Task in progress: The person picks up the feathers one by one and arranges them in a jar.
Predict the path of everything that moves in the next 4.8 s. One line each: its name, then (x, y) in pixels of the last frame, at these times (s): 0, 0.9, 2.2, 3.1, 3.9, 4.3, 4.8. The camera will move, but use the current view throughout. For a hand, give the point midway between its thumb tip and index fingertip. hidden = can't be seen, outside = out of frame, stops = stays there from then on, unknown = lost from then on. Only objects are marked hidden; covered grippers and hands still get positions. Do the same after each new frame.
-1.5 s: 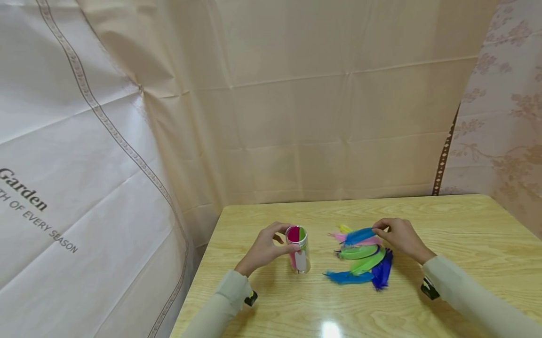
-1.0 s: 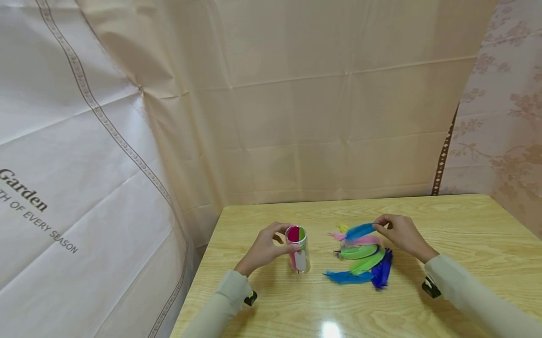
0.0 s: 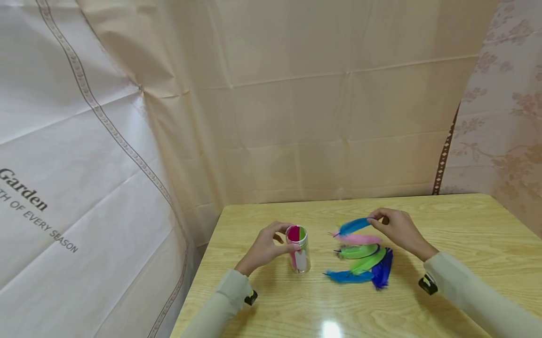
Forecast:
light blue feather: (353, 225) (349, 222) (338, 218) (325, 216) (314, 220) (309, 222) (302, 227)
right hand: (369, 221) (365, 216) (356, 212) (343, 209) (330, 214) (324, 217) (317, 219)

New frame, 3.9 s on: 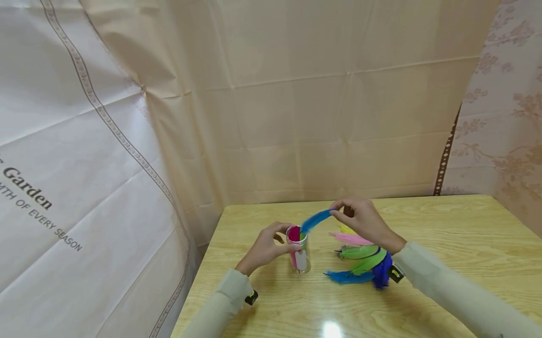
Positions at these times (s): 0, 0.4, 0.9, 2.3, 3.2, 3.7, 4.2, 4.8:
light blue feather: (315, 220) (309, 222) (303, 227) (295, 238) hidden hidden hidden hidden
right hand: (331, 214) (325, 217) (318, 219) (295, 234) (310, 225) (334, 227) (354, 230) (369, 234)

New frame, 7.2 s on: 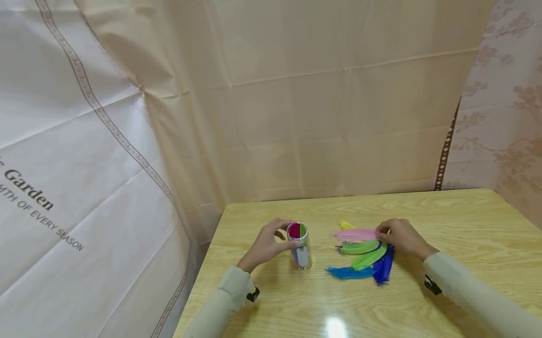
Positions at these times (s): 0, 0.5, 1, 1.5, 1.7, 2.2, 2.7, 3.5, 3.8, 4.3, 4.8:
light pink feather: (357, 235) (356, 235) (353, 231) (351, 229) (350, 227) (349, 225) (346, 220) (342, 215) (340, 213) (336, 210) (330, 207)
right hand: (376, 236) (376, 235) (372, 229) (369, 224) (369, 223) (369, 219) (367, 213) (364, 208) (363, 206) (361, 203) (354, 201)

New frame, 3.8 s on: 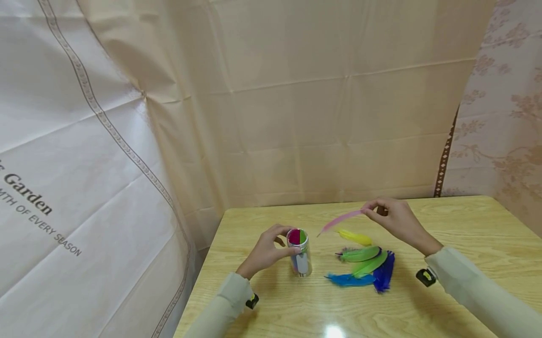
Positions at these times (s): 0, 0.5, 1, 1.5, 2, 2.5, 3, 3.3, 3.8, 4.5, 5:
light pink feather: (340, 219) (336, 216) (330, 212) (327, 212) (320, 215) (316, 220) (312, 225) (309, 228) (304, 234) (299, 239) (296, 241)
right hand: (363, 212) (361, 209) (354, 207) (351, 205) (341, 209) (334, 214) (326, 218) (322, 221) (312, 229) (302, 235) (296, 239)

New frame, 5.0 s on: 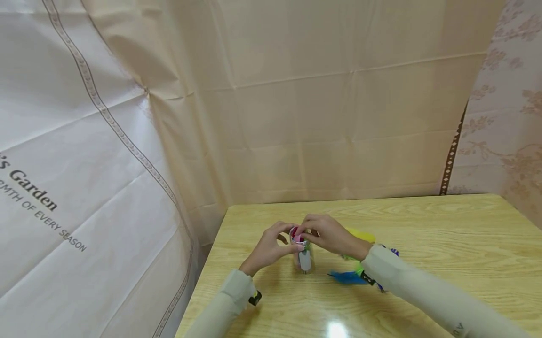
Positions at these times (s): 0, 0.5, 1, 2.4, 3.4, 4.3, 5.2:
right hand: (299, 237) (298, 235) (316, 226) (378, 238) (390, 254) (399, 255) (398, 244)

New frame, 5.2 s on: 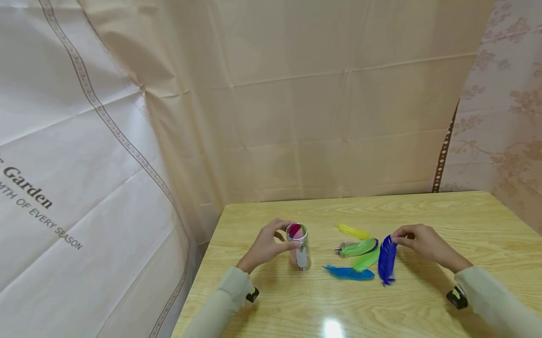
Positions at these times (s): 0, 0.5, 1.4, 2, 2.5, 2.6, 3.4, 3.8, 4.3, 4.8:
dark blue feather: (387, 258) (382, 245) (372, 233) (367, 228) (361, 225) (359, 223) (347, 218) (341, 216) (333, 213) (326, 210)
right hand: (392, 240) (393, 228) (387, 221) (383, 216) (378, 213) (375, 212) (363, 207) (357, 205) (349, 202) (341, 198)

